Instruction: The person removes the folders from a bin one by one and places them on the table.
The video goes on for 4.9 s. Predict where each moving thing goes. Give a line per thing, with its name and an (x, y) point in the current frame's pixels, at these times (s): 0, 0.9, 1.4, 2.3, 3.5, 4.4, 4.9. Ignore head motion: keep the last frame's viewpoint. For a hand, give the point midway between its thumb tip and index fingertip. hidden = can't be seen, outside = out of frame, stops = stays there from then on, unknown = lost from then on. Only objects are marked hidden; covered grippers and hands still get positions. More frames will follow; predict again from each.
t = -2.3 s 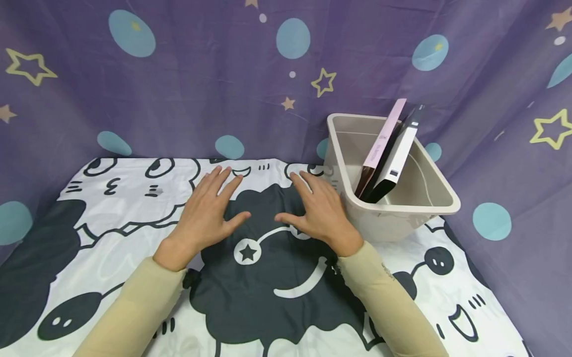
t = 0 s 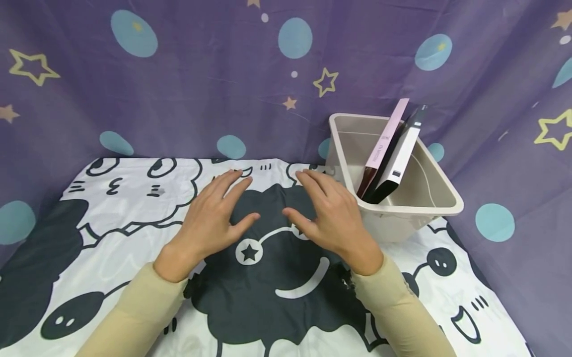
left hand: (247, 198) (255, 200) (265, 199) (294, 197) (320, 199) (334, 197) (338, 196)
right hand: (284, 192) (293, 186) (300, 183) (327, 179) (365, 179) (392, 181) (409, 179)

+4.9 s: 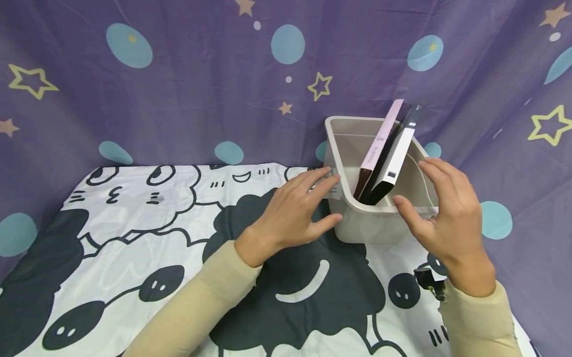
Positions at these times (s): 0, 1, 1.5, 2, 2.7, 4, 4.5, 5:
left hand: (333, 198) (342, 190) (350, 188) (356, 185) (363, 181) (372, 175) (376, 171) (383, 174)
right hand: (402, 180) (422, 179) (426, 180) (425, 182) stops

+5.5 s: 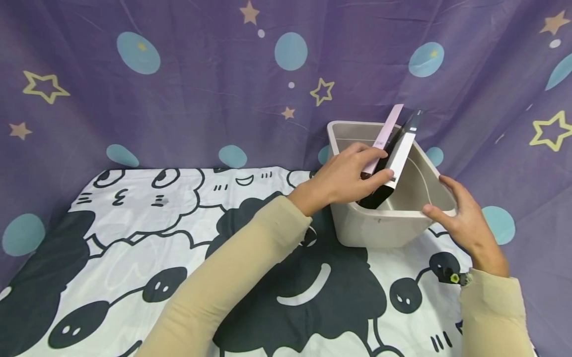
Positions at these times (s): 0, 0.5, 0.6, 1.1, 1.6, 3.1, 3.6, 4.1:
pink folder: (380, 144) (379, 142) (379, 141) (375, 148) (373, 149) (367, 152) stops
left hand: (383, 165) (376, 162) (376, 162) (378, 158) (376, 156) (362, 157) stops

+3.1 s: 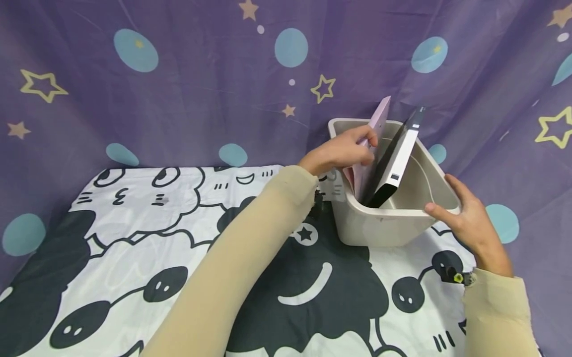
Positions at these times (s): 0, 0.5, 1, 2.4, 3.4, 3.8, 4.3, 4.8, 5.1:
pink folder: (369, 151) (370, 151) (371, 151) (366, 149) (363, 144) (362, 140) (359, 138) (357, 135) (355, 133)
left hand: (364, 155) (366, 155) (364, 155) (355, 143) (348, 135) (344, 132) (340, 129) (335, 127) (333, 126)

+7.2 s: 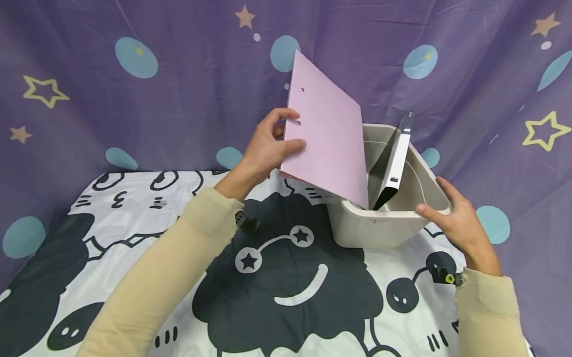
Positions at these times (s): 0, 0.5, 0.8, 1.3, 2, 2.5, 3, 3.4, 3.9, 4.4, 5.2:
pink folder: (326, 133) (321, 133) (317, 134) (311, 134) (305, 139) (298, 146) (291, 150) (283, 153) (277, 156) (272, 163) (270, 174)
left hand: (296, 131) (287, 133) (281, 137) (273, 139) (263, 143) (253, 149) (243, 153) (234, 157) (227, 161) (220, 168) (220, 181)

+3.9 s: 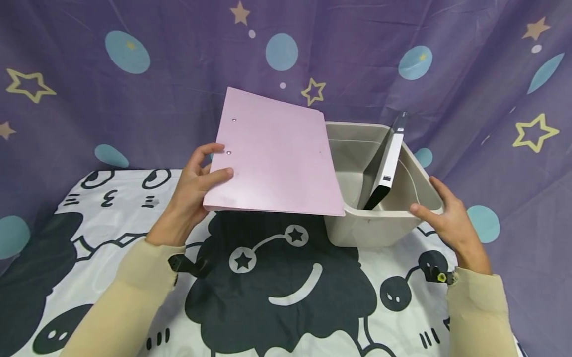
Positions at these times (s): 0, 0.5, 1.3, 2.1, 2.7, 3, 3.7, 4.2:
pink folder: (273, 155) (268, 162) (265, 173) (267, 185) (270, 192) (270, 194) (274, 202) (276, 203)
left hand: (222, 160) (215, 167) (215, 180) (219, 194) (224, 201) (225, 203) (232, 209) (234, 211)

